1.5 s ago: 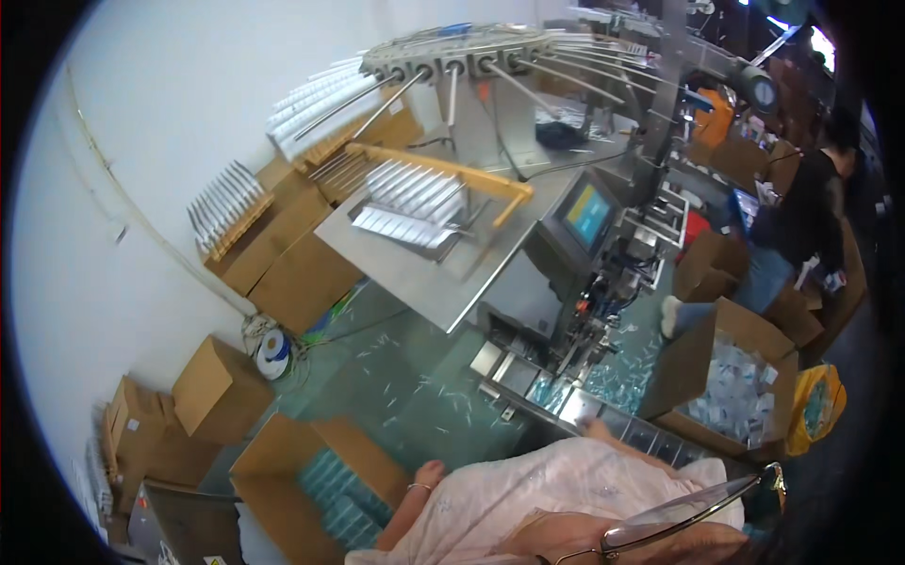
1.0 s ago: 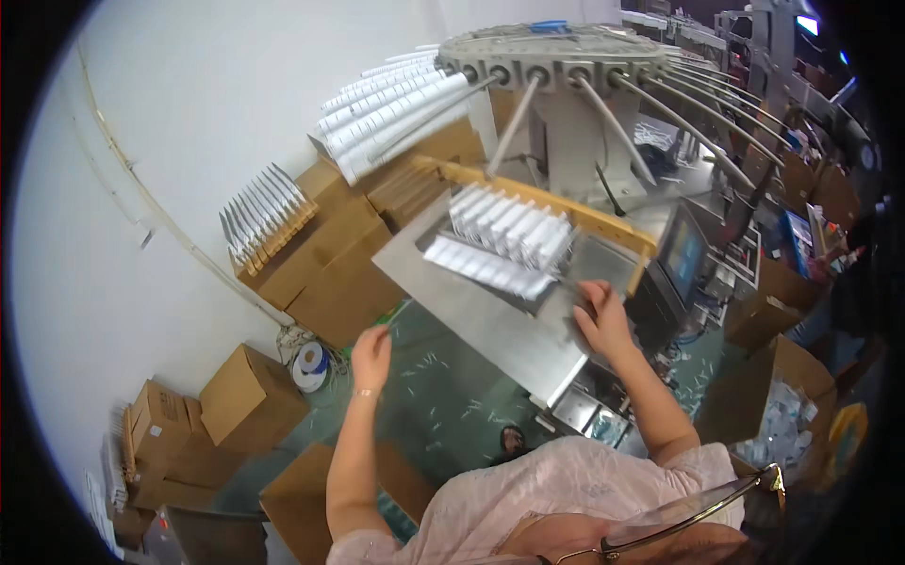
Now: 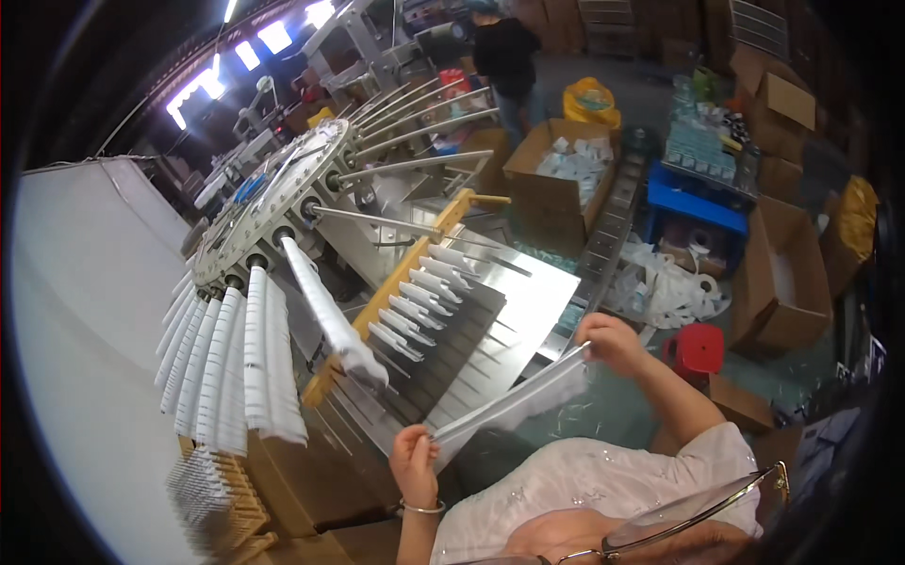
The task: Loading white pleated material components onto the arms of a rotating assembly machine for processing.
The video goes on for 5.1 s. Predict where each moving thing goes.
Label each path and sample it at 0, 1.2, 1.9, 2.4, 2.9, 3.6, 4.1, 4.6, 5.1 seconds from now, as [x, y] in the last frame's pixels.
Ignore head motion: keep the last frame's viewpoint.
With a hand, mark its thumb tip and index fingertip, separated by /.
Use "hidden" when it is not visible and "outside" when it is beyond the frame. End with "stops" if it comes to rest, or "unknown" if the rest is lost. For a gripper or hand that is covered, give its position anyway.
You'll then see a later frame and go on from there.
thin metal rod: [509, 394] [575, 351] [312, 293] [304, 287] [321, 285] [579, 332] [454, 409] [454, 424] [455, 437]
row of white pleated pieces: [516, 405] [565, 346] [347, 301] [340, 296] [348, 284] stops
left hand: [418, 438]/[419, 431] [408, 253]/[401, 216] [451, 466]/[449, 462] [441, 468]/[441, 463] [427, 462]/[427, 458] [438, 463]/[437, 455] [433, 444]/[426, 419] unknown
right hand: [590, 335]/[584, 341] [746, 283]/[718, 277] [553, 200]/[531, 205] [545, 192]/[536, 233] [547, 197]/[534, 230] [776, 313]/[746, 342] [501, 277]/[490, 262] [473, 251]/[480, 248] [534, 397]/[519, 378]

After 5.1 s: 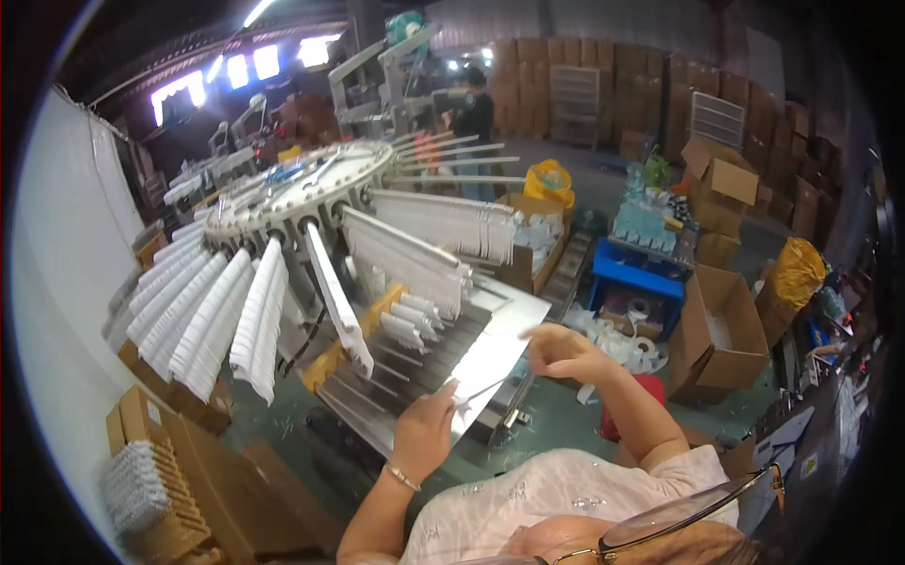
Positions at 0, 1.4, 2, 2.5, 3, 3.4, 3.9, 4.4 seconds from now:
thin metal rod: [488, 388] [508, 353] [509, 347] [506, 357] [523, 347] [516, 348] [526, 332] [535, 342]
row of white pleated pieces: hidden hidden hidden hidden [490, 336] [478, 343] [523, 334] [533, 349]
left hand: [453, 411]/[457, 384] [513, 367]/[524, 379] [524, 377]/[532, 373] [383, 339]/[389, 332] [388, 321]/[394, 317] [412, 325]/[417, 316] [433, 341]/[416, 321] [465, 355]/[456, 315]
right hand: [550, 355]/[535, 343] [570, 383]/[567, 372] [550, 394]/[550, 380] [563, 376]/[555, 366] [574, 364]/[568, 356] [556, 363]/[552, 355] [583, 352]/[580, 345] [611, 354]/[605, 351]

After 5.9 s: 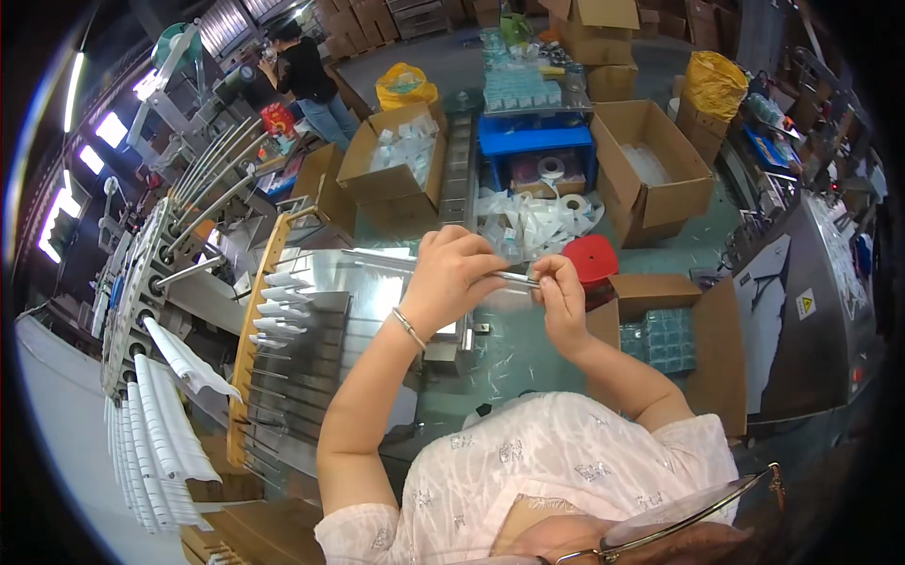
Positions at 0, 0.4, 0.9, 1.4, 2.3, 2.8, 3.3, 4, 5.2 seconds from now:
thin metal rod: [450, 268] [477, 257] [442, 261] [316, 217] [221, 246] [227, 239] [234, 235] [234, 232] [237, 239]
row of white pleated pieces: [410, 266] [479, 270] [443, 295] [325, 242] [222, 277] stops
left hand: [495, 280]/[501, 258] [367, 247]/[372, 235] [312, 290]/[309, 280] [243, 277]/[226, 254] [360, 426]/[355, 419] [375, 446]/[374, 439] stops
right hand: [547, 281]/[539, 270] [596, 258]/[587, 248] [620, 209]/[604, 208] [495, 155]/[470, 157] [317, 180]/[316, 210] [314, 184]/[308, 203] [330, 186]/[316, 198] [316, 185]/[303, 187] [323, 179]/[323, 215]

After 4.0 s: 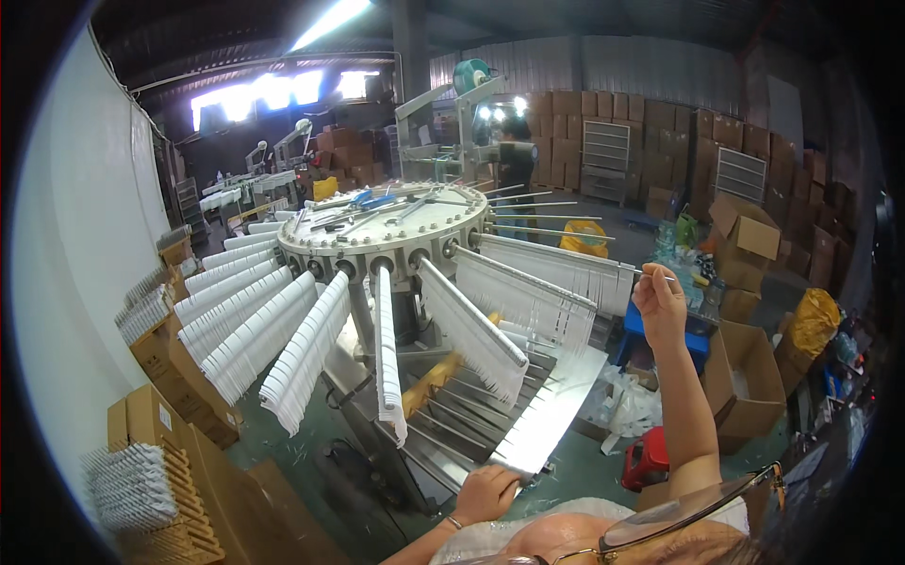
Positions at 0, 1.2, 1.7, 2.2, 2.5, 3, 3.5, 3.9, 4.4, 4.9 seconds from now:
thin metal rod: [573, 257] [574, 263] [657, 284] [587, 407] [584, 404] [588, 404] [580, 380] [591, 369] [598, 367] [599, 368]
left hand: [518, 483]/[519, 477] [513, 482]/[514, 479] [509, 483]/[511, 479] [560, 434]/[567, 409] [541, 442]/[545, 418] [543, 448]/[546, 423] [536, 428]/[536, 402] [590, 387]/[578, 368] [501, 373]/[494, 369] [489, 361]/[484, 357]
right hand: [663, 269]/[650, 266] [669, 269]/[647, 288] [730, 285]/[710, 297] [666, 351]/[643, 366] [604, 298]/[602, 294] [599, 296]/[596, 299] [616, 358]/[614, 356] [603, 448]/[605, 430] [651, 399]/[647, 391] [638, 386]/[633, 379]

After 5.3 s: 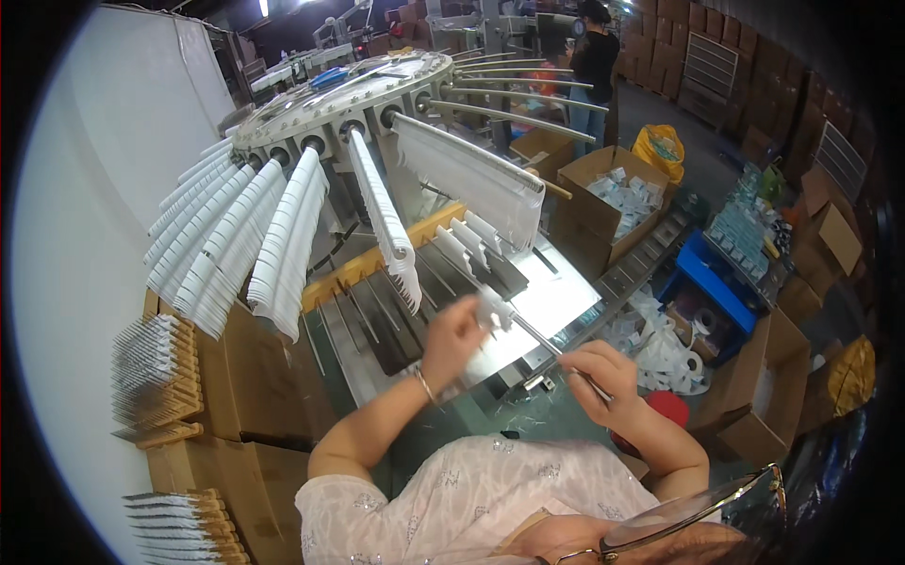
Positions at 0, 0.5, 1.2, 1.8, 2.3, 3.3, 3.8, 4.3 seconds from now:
thin metal rod: [534, 333] [540, 318] [551, 298] [563, 286] [614, 329] [662, 291] [655, 329] [665, 313]
row of white pleated pieces: [493, 307] [505, 295] [522, 286] [550, 290] [607, 337] [656, 304] [651, 340] [662, 317]
left hand: [485, 323]/[477, 298] [434, 253]/[446, 251] [465, 251]/[474, 248] [485, 278]/[481, 236] [523, 313]/[525, 308] [605, 296]/[610, 283] [574, 266]/[585, 260] [578, 264]/[583, 254]
right hand: [579, 373]/[573, 361] [577, 352]/[573, 340] [601, 348]/[596, 340] [631, 337]/[619, 330] [705, 338]/[703, 333] [700, 377]/[700, 369] [741, 363]/[735, 357] [751, 350]/[749, 345]

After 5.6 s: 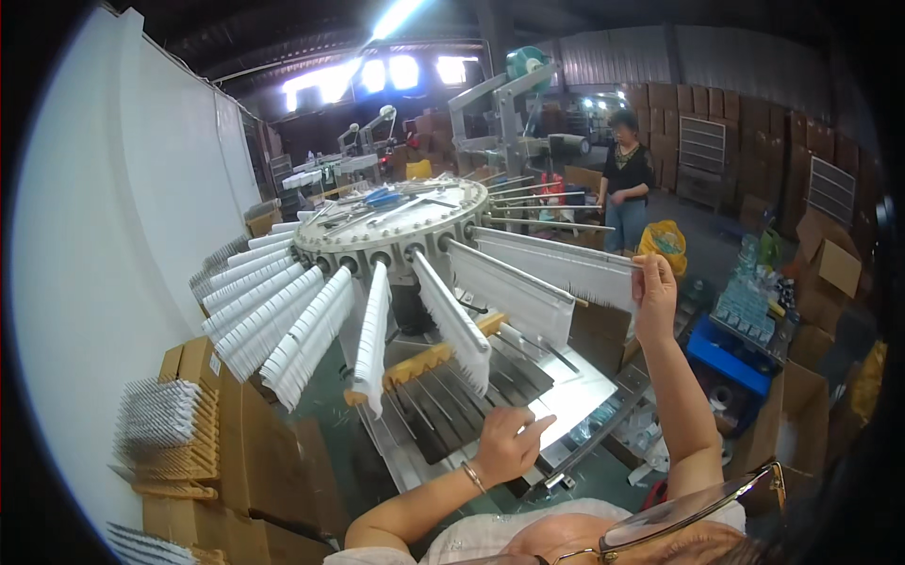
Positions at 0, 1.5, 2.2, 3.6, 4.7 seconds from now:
thin metal rod: [563, 246] [647, 373] [588, 379] [614, 377] [480, 400]
row of white pleated pieces: hidden hidden [585, 381] [602, 379] [490, 409]
left hand: [536, 431]/[553, 421] [579, 422]/[597, 401] [577, 391]/[565, 365] [543, 378]/[544, 371] [348, 378]/[355, 370]
right hand: [654, 257]/[638, 261] [752, 360]/[731, 372] [600, 438]/[604, 426] [653, 401]/[650, 399] [553, 300]/[546, 295]

